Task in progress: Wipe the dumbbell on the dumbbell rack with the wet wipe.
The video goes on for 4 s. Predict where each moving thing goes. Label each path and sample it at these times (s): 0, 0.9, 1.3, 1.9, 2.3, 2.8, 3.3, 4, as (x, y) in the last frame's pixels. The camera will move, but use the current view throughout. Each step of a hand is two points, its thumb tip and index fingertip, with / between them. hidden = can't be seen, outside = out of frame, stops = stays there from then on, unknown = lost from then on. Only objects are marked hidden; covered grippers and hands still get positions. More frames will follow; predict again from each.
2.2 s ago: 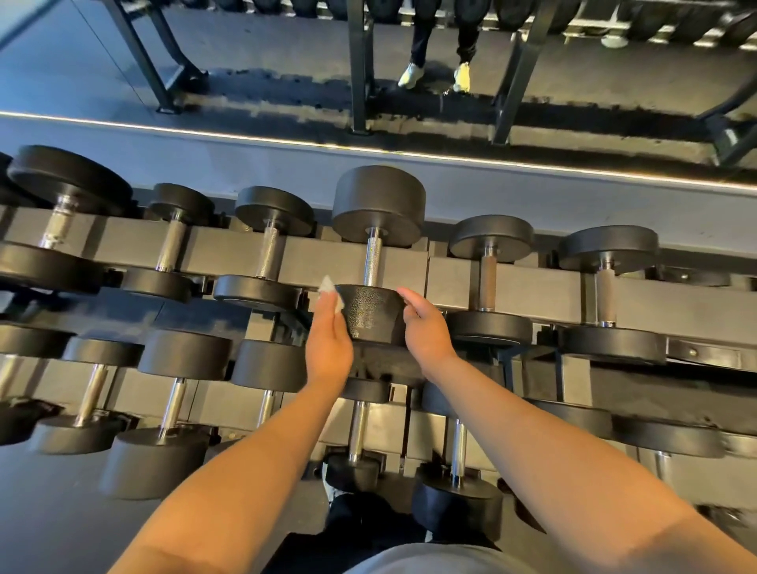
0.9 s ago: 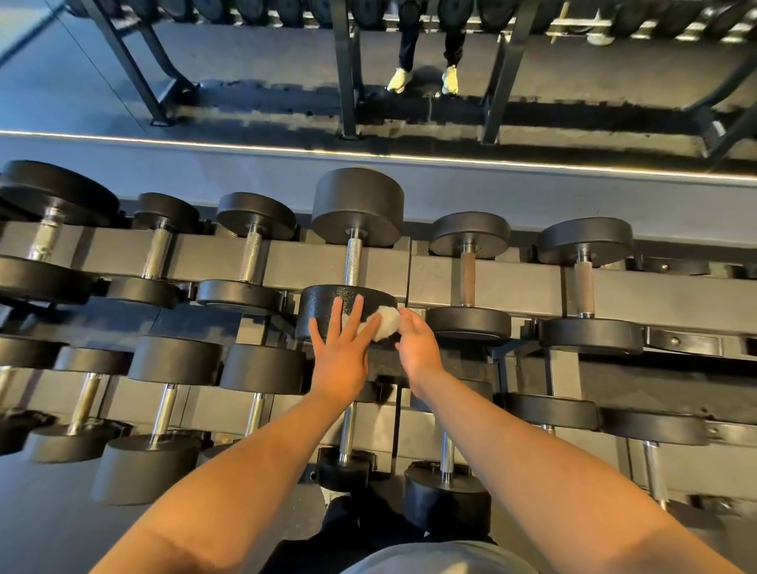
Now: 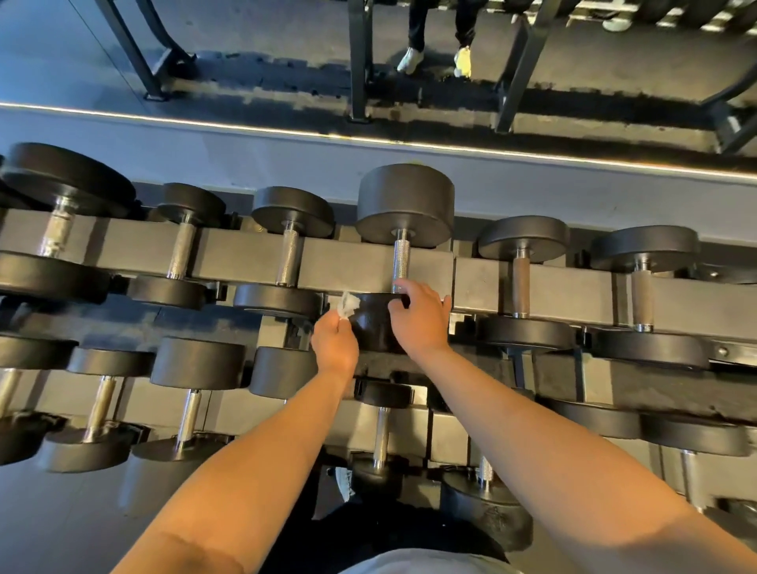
white wet wipe: (348, 304) (408, 237) (401, 260) (404, 246) (404, 269) (407, 274) (399, 267) (406, 248)
left hand: (343, 321)/(359, 320) (404, 231)/(403, 234) (396, 264)/(391, 275) (405, 254)/(401, 260) (392, 283)/(395, 286) (399, 288)/(400, 298) (395, 284)/(397, 296) (404, 263)/(398, 245)
right hand: (396, 296)/(393, 282) (420, 261)/(421, 249) (415, 266)/(414, 255) (415, 263)/(432, 240) (419, 268)/(425, 249) (419, 266)/(421, 253) (418, 269)/(414, 259) (420, 246)/(413, 240)

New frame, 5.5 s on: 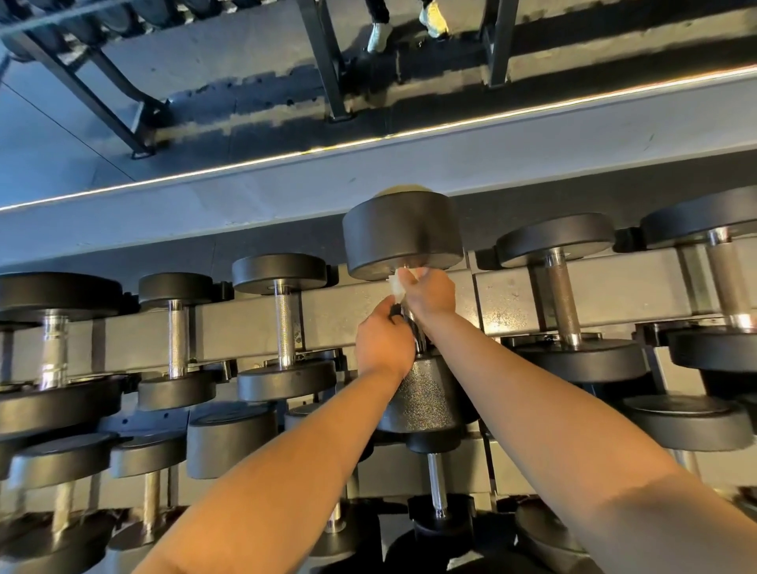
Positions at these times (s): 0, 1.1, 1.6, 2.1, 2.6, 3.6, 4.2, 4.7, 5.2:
white wet wipe: (399, 285) (416, 337) (423, 339) (402, 299) (410, 278) hidden (411, 307) (395, 326) (375, 348)
left hand: (398, 314)/(397, 293) (378, 313)/(378, 295) (380, 315)/(384, 294) (408, 313)/(407, 294) (414, 280)/(403, 286) (405, 312)/(416, 323) (413, 304)/(412, 299) (406, 341)/(414, 351) (380, 354)/(385, 366)
right hand: (402, 268)/(410, 282) (405, 332)/(423, 324) (426, 330)/(432, 332) (419, 300)/(404, 307) (429, 304)/(421, 294) (430, 309)/(423, 298) (434, 305)/(421, 304) (429, 308)/(420, 309) (393, 344)/(380, 340)

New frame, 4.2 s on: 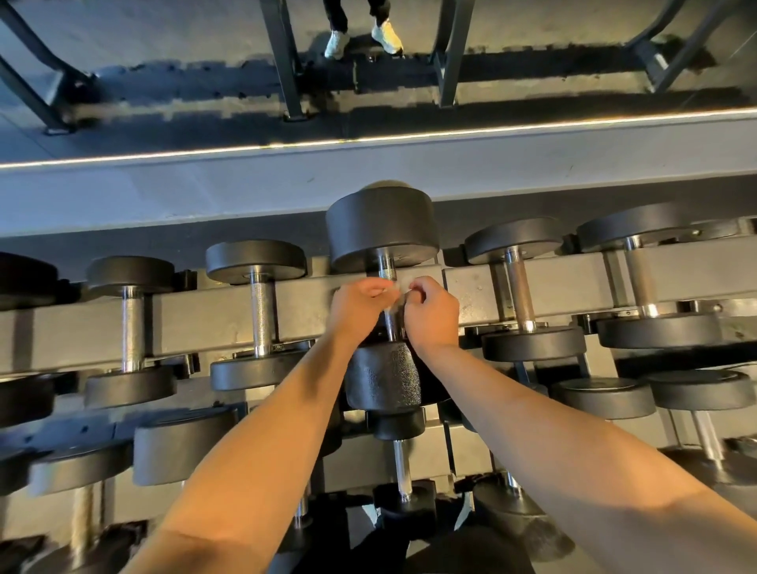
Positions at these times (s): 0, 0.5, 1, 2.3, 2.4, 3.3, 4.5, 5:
white wet wipe: (394, 295) (381, 311) (366, 330) (417, 564) (408, 557) (411, 345) (392, 348) (358, 351)
left hand: (397, 291)/(394, 287) (388, 327)/(396, 335) (370, 335)/(373, 347) outside/(416, 555) outside/(397, 556) (391, 375)/(390, 341) (363, 383)/(341, 350) (382, 365)/(367, 330)
right hand: (416, 292)/(404, 291) (411, 295)/(402, 296) (383, 325)/(370, 322) (435, 559)/(425, 541) (428, 558)/(421, 540) (404, 351)/(405, 334) (391, 375)/(393, 334) (421, 368)/(405, 334)

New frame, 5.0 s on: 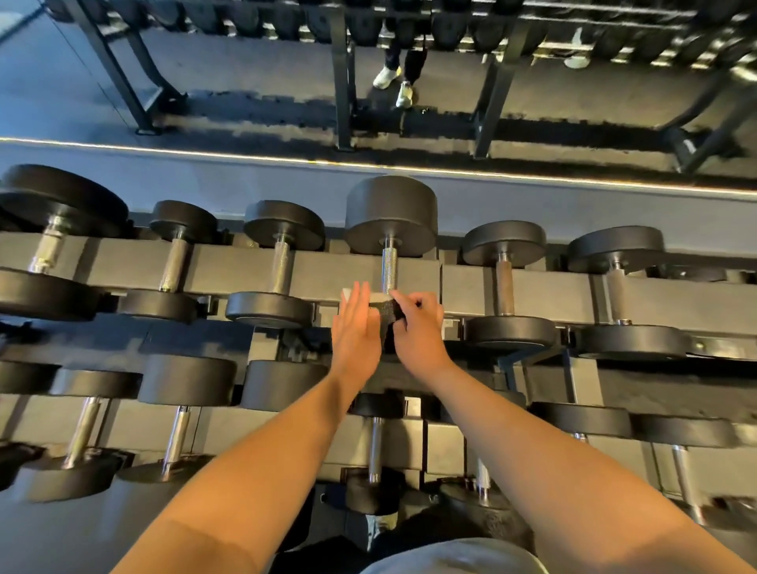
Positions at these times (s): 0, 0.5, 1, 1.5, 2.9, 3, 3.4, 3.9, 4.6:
white wet wipe: (351, 296) (346, 305) (340, 314) (344, 387) (365, 467) (371, 456) (380, 429) (374, 455) (371, 465)
left hand: (369, 310)/(363, 282) (333, 332)/(343, 339) (344, 329)/(336, 311) (350, 397)/(362, 395) (351, 475)/(356, 470) (360, 461)/(363, 453) (383, 426)/(376, 422) (373, 463)/(367, 468) (370, 468)/(371, 469)
right hand: (402, 321)/(393, 291) (388, 338)/(397, 288) (383, 339)/(389, 305) (363, 392)/(359, 375) (376, 477)/(374, 474) (382, 467)/(378, 467) (386, 453)/(378, 449) (384, 464)/(382, 453) (385, 464)/(381, 454)

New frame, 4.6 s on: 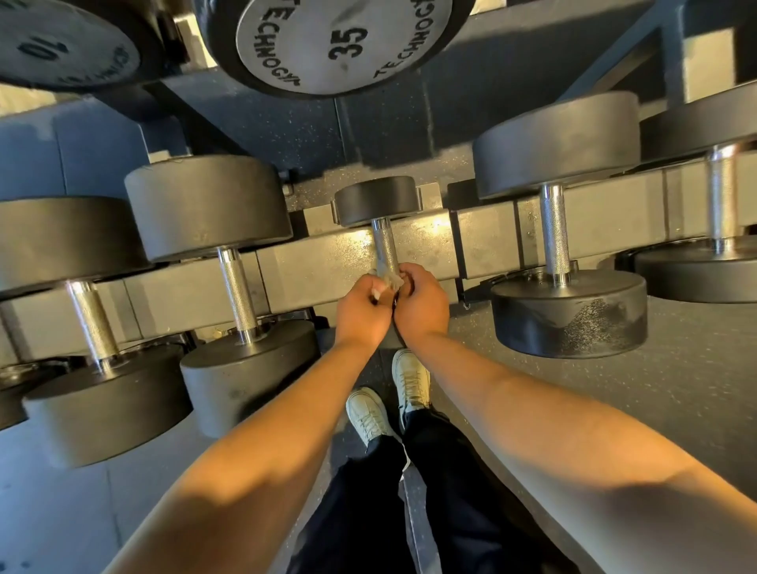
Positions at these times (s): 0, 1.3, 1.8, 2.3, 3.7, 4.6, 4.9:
white wet wipe: (386, 288) hidden hidden (394, 298) (379, 275) (374, 234) (374, 233)
left hand: (385, 292)/(387, 293) (390, 271)/(376, 246) (361, 273)/(374, 259) (361, 289)/(372, 280) (374, 275)/(379, 266) (373, 230)/(356, 230) (371, 229)/(374, 231)
right hand: (405, 281)/(395, 271) (400, 238)/(381, 228) (404, 288)/(389, 292) (399, 297)/(400, 294) (412, 297)/(404, 274) (405, 247)/(394, 232) (401, 245)/(390, 233)

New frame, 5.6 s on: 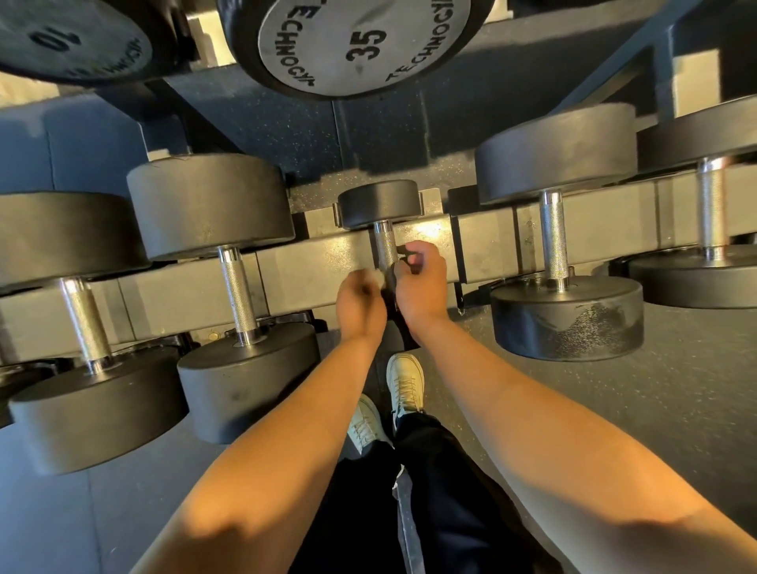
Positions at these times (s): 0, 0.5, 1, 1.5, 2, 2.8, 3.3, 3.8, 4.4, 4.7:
white wet wipe: (377, 278) (380, 236) (387, 237) (391, 247) (412, 270) (456, 318) (536, 312) (626, 318) (640, 320) (647, 320)
left hand: (369, 281)/(375, 281) (363, 245)/(368, 241) (384, 263)/(374, 240) (371, 268)/(372, 251) (371, 291)/(378, 280) (443, 334)/(449, 312) (531, 339)/(522, 311) (583, 337)/(569, 291) (596, 342)/(586, 295) (600, 343)/(585, 296)
right hand: (399, 263)/(404, 245) (382, 230)/(392, 229) (405, 236)/(405, 228) (397, 243)/(378, 245) (410, 290)/(399, 289) (464, 325)/(465, 313) (550, 325)/(546, 307) (626, 319)/(614, 297) (630, 333)/(635, 299) (650, 337)/(633, 308)

